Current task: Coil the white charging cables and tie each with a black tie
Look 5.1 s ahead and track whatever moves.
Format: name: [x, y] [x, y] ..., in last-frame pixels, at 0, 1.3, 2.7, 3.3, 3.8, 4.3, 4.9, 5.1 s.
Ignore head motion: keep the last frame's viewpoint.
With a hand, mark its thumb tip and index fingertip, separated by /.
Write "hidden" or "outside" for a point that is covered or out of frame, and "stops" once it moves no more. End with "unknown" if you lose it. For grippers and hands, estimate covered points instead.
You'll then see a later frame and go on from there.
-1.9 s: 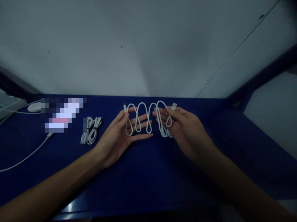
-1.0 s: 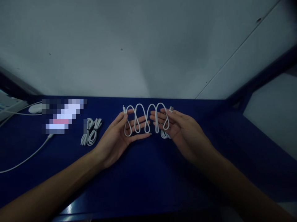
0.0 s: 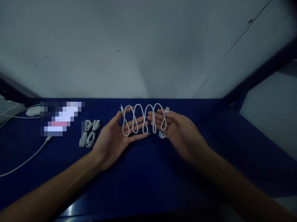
left hand: [124, 111]/[133, 108] [112, 108]/[132, 107] [112, 107]/[132, 108] [112, 108]/[132, 108] [113, 108]/[132, 108] [113, 108]/[131, 107] [119, 108]/[132, 108] [126, 112]/[135, 111]
right hand: [162, 110]/[158, 111] [171, 107]/[161, 109] [170, 109]/[160, 108] [170, 108]/[161, 108] [169, 108]/[161, 109] [168, 109]/[159, 111] [157, 112]/[150, 113] [154, 115]/[148, 114]

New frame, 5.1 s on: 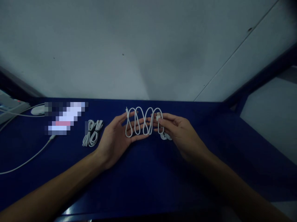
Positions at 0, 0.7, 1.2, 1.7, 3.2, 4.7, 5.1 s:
white charging cable: [145, 121] [146, 130] [144, 131] [142, 133] [146, 128] [148, 142] [150, 145]
left hand: [129, 113]/[138, 112] [151, 133]/[151, 120] [144, 124]/[152, 121] [142, 122]/[154, 126] [146, 126]/[146, 139] [151, 134]/[141, 153] [154, 138]/[154, 158]
right hand: [157, 116]/[151, 115] [149, 127]/[146, 126] [148, 128]/[149, 134] [146, 129]/[145, 128] [146, 130]/[146, 132] [147, 129]/[151, 138] [153, 130]/[159, 143]

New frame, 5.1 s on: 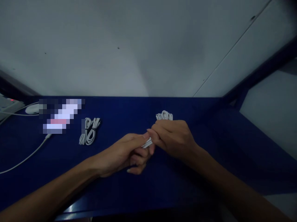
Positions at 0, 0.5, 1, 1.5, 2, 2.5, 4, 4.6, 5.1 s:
white charging cable: [148, 142] [147, 148] [148, 144] [149, 141] [150, 138] [130, 118] [144, 126] [143, 126] [144, 129]
black twist tie: hidden hidden hidden hidden hidden hidden [147, 136] [166, 92] [155, 103]
left hand: [151, 135]/[151, 156] [153, 136]/[157, 161] [156, 140]/[147, 160] [157, 141]/[155, 161] [154, 137]/[145, 158] [135, 115]/[131, 129] [139, 125]/[137, 142] [145, 125]/[141, 140] [145, 127]/[146, 141]
right hand: [150, 127]/[156, 140] [148, 130]/[156, 141] [147, 136]/[159, 143] [152, 132]/[160, 143] [149, 128]/[157, 139] [148, 126]/[153, 122] [147, 136]/[154, 144] [167, 104]/[163, 111] [158, 111]/[154, 116]

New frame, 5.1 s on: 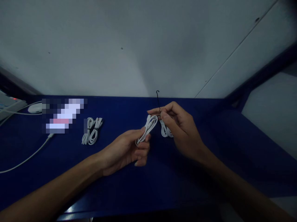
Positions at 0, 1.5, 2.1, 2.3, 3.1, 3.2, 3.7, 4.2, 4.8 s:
white charging cable: [147, 129] [158, 142] [157, 141] [156, 143] [157, 141] [157, 141] [154, 133] [145, 130] [148, 129]
black twist tie: [159, 104] hidden hidden hidden hidden hidden hidden [140, 135] [147, 134]
left hand: [148, 128]/[150, 142] [160, 140]/[159, 160] [163, 144]/[160, 158] [155, 136]/[158, 158] [161, 143]/[158, 161] [160, 144]/[157, 161] [152, 134]/[158, 151] [142, 120]/[140, 146] [148, 124]/[139, 148]
right hand: [161, 112]/[157, 117] [156, 119]/[158, 125] [151, 122]/[153, 127] [153, 121]/[155, 126] [152, 122]/[154, 126] [152, 123]/[153, 127] [150, 123]/[152, 127] [151, 125]/[151, 131] [151, 127]/[153, 130]

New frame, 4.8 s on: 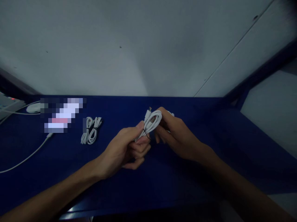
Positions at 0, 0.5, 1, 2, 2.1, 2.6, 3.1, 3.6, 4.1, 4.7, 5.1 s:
white charging cable: [147, 128] [144, 125] [144, 126] [142, 125] [142, 124] [139, 132] [142, 127] [141, 119] [143, 121] [145, 125] [144, 125]
black twist tie: [146, 133] [143, 128] [143, 130] [141, 129] [142, 128] [142, 128] [145, 122] [148, 121] stops
left hand: [147, 123]/[137, 146] [144, 122]/[135, 141] [142, 127]/[138, 141] [141, 125]/[140, 140] [142, 125]/[143, 139] [144, 121]/[140, 116] [145, 129]/[151, 117] [143, 125]/[148, 123] [144, 122]/[146, 132] [141, 127]/[148, 117] [147, 124]/[141, 110]
right hand: [150, 125]/[152, 128] [147, 129]/[148, 129] [144, 129]/[143, 131] [143, 130]/[144, 133] [144, 128]/[145, 132] [147, 127]/[147, 133] [150, 124]/[150, 126] [153, 122]/[149, 124] [154, 124]/[148, 125] [154, 122]/[150, 125] [154, 121]/[149, 125]

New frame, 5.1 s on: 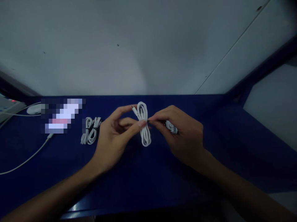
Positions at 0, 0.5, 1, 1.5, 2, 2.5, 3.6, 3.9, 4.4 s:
left hand: [146, 123]/[140, 109] [141, 126]/[151, 113] [147, 124]/[148, 130] [143, 116]/[146, 110] [148, 126]/[150, 123] [145, 123]/[144, 121] [147, 121]/[151, 135] [147, 121]/[156, 134] [146, 122]/[151, 136]
right hand: [153, 120]/[148, 124] [152, 120]/[150, 123] [152, 120]/[148, 124] [153, 121]/[150, 125] [152, 121]/[149, 122] [151, 120]/[149, 121] [146, 126]/[152, 123] [150, 122]/[153, 123] [146, 123]/[142, 120]

